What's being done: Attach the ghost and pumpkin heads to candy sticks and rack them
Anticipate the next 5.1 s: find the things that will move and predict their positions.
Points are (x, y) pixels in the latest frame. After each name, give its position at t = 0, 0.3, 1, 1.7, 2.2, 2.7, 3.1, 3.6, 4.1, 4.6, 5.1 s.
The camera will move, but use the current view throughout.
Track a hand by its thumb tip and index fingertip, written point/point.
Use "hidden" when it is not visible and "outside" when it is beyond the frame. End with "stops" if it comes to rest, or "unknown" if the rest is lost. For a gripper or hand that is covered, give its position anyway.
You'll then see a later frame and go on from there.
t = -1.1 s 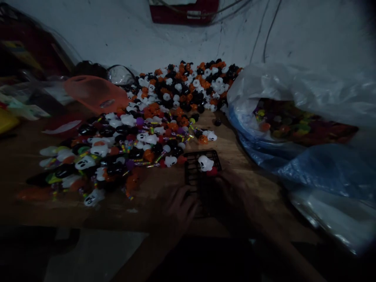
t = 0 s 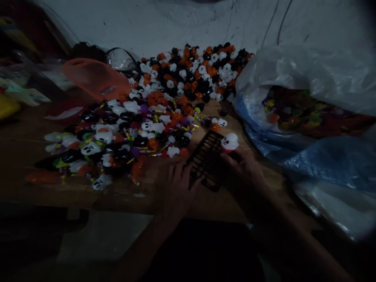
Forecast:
black plastic grid rack: (207, 161) (214, 165) (210, 167) (206, 165) (207, 166) (210, 167) (212, 171) (213, 177) (209, 189) (204, 194) (200, 199)
white ghost candy stick with red collar: (230, 142) (231, 153) (188, 161) (181, 168) (185, 168) (183, 162) (186, 167) (188, 166) (184, 179) (174, 185) (169, 182)
left hand: (196, 178)/(191, 166) (188, 162)/(192, 159) (181, 178)/(177, 174) (182, 177)/(176, 171) (181, 178)/(178, 174) (183, 173)/(179, 164) (181, 174)/(184, 172) (184, 173)/(183, 171) (180, 190)/(179, 183) (168, 192)/(169, 184) (169, 189)/(168, 184)
right hand: (222, 156)/(221, 151) (221, 171)/(219, 165) (184, 174)/(181, 171) (184, 176)/(181, 175) (183, 173)/(177, 172) (190, 176)/(180, 169) (189, 177)/(182, 170) (188, 181)/(180, 173) (174, 160)/(165, 158) (134, 166)/(126, 156) (189, 174)/(184, 161)

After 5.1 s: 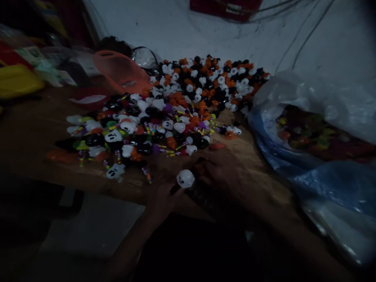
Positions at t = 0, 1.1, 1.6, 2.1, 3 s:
black plastic grid rack: (214, 200) (208, 192) (218, 193) (221, 194) (211, 199)
white ghost candy stick with red collar: (185, 179) (179, 173) (178, 177) (184, 177) (188, 179)
orange pumpkin candy stick: hidden (211, 165) (196, 156) (198, 163) (194, 165)
right hand: (206, 174)/(202, 161) (225, 180)/(222, 179) (195, 170)/(193, 171) (194, 173)/(191, 172) (195, 169)/(192, 172)

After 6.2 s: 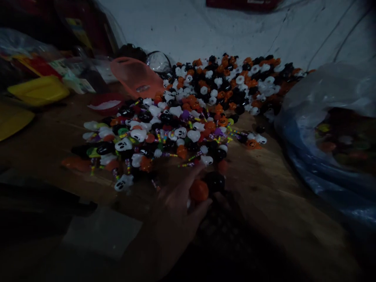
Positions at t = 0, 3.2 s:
black plastic grid rack: (226, 231) (227, 218)
orange pumpkin candy stick: (199, 190) (208, 177)
left hand: (205, 199)/(206, 165) (193, 201)/(187, 195)

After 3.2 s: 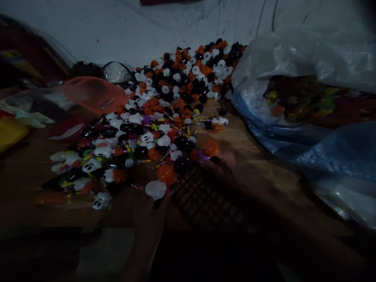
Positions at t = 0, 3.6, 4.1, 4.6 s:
black plastic grid rack: (209, 200) (211, 186) (211, 194) (212, 192)
white ghost candy stick with red collar: (156, 189) (164, 186) stops
left hand: (169, 196)/(166, 192) (143, 203)/(146, 193) (174, 190)/(171, 184) (171, 191)/(170, 183)

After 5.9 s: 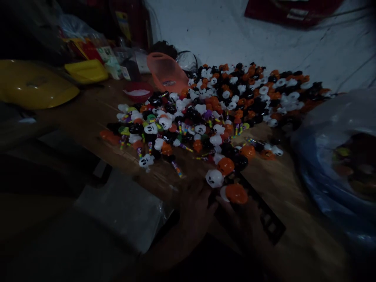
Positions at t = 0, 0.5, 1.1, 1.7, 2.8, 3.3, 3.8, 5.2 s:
orange pumpkin candy stick with white collar: (236, 193) (232, 193) (228, 193) stops
white ghost candy stick: (146, 161) (146, 161) (146, 161) (147, 153) (127, 230) (255, 188) (247, 176) (230, 180)
black ghost candy stick: hidden hidden hidden hidden hidden hidden (184, 144) (214, 147)
left hand: (214, 198)/(216, 189) (212, 197)/(215, 194) (133, 172)/(132, 167) (137, 153)/(141, 148) unknown

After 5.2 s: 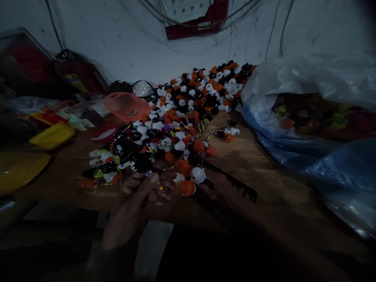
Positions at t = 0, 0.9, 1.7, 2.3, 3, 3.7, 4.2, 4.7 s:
black ghost candy stick: (142, 162) (170, 131) (164, 130) (230, 131) (209, 164) (208, 167) (210, 176) (210, 176)
left hand: (163, 174)/(157, 181) (185, 163)/(187, 161) (176, 154)/(173, 158) (183, 154)/(182, 146) (200, 171)/(200, 162) (212, 170)/(213, 159) (212, 184)/(215, 168) (188, 142)/(194, 131)
right hand: (199, 186)/(196, 182) (198, 186)/(194, 185) (209, 174)/(198, 167) (222, 158)/(222, 164) (215, 176)/(211, 177) (212, 177)/(206, 175) (222, 143)/(213, 140) (220, 140)/(215, 138)

